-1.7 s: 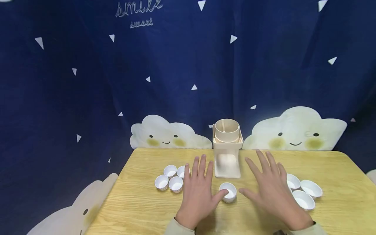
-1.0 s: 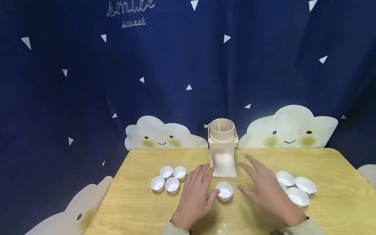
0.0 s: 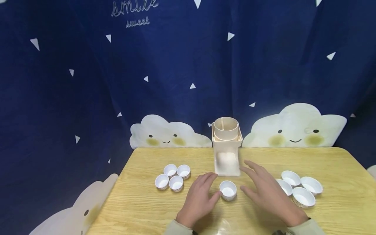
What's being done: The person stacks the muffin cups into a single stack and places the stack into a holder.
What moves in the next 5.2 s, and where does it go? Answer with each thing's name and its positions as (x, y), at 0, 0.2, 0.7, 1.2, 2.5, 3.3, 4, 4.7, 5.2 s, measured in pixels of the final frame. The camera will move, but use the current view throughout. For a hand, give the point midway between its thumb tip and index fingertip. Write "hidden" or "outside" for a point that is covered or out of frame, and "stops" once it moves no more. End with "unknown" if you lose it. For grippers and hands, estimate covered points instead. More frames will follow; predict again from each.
left hand: (221, 183) (223, 185) (226, 186) (229, 187) (230, 188) (230, 189) (230, 189) (231, 191) (232, 192)
right hand: (243, 177) (244, 178) (246, 179) (248, 179) (249, 180) (251, 181) (254, 181) (266, 178) (275, 177)

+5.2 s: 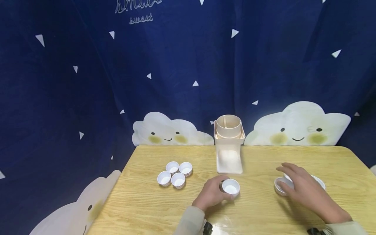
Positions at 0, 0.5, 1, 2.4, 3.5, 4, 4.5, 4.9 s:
white paper muffin cup: (320, 182) (320, 182) (320, 182) (320, 182) (312, 181) (312, 181) (314, 182) (316, 180)
right hand: (278, 175) (294, 174) (307, 176) (317, 182) (313, 183) (312, 181) (314, 182) (316, 179)

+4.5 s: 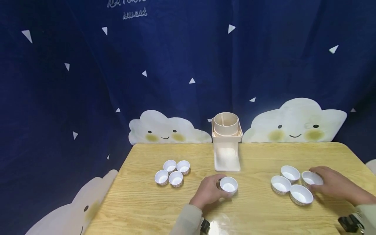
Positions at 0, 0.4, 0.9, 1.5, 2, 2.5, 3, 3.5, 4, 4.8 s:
white paper muffin cup: (312, 180) (314, 177) (308, 171) (296, 167) (286, 167) (274, 165) (265, 165) (256, 165) (249, 168) (235, 170)
right hand: (311, 178) (313, 175) (305, 169) (294, 166) (285, 165) (271, 164) (262, 164) (254, 163) (248, 166) (235, 169)

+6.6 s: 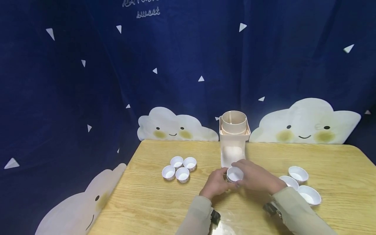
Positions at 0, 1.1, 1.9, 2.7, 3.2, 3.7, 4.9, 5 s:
right hand: (235, 175) (248, 166) (267, 167) (298, 174) (308, 177) (312, 184) (307, 192) (308, 193)

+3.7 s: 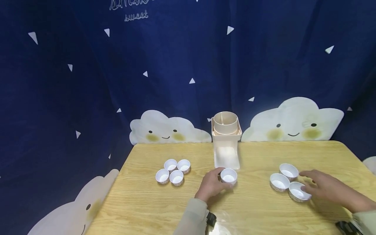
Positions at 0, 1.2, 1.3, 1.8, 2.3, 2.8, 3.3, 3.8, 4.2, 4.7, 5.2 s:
white paper muffin cup: (300, 192) (299, 191) (299, 191) (300, 190) (301, 189) (306, 185) (302, 177) (290, 173) (279, 173) (268, 172) (251, 171)
right hand: (301, 180) (298, 188) (298, 189) (298, 191) (300, 189) (306, 184) (303, 177) (290, 174) (280, 174) (268, 173) (252, 171)

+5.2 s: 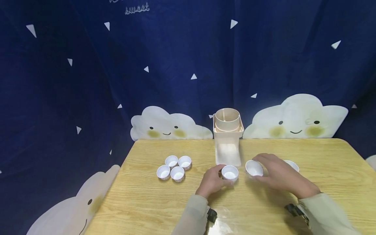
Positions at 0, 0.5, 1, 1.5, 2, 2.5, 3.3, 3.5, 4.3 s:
white paper muffin cup: (254, 169) (245, 168) (240, 167) (236, 167) (234, 168) (232, 169) (231, 171) stops
right hand: (254, 168) (245, 167) (241, 167) (237, 166) (235, 166) (232, 170) stops

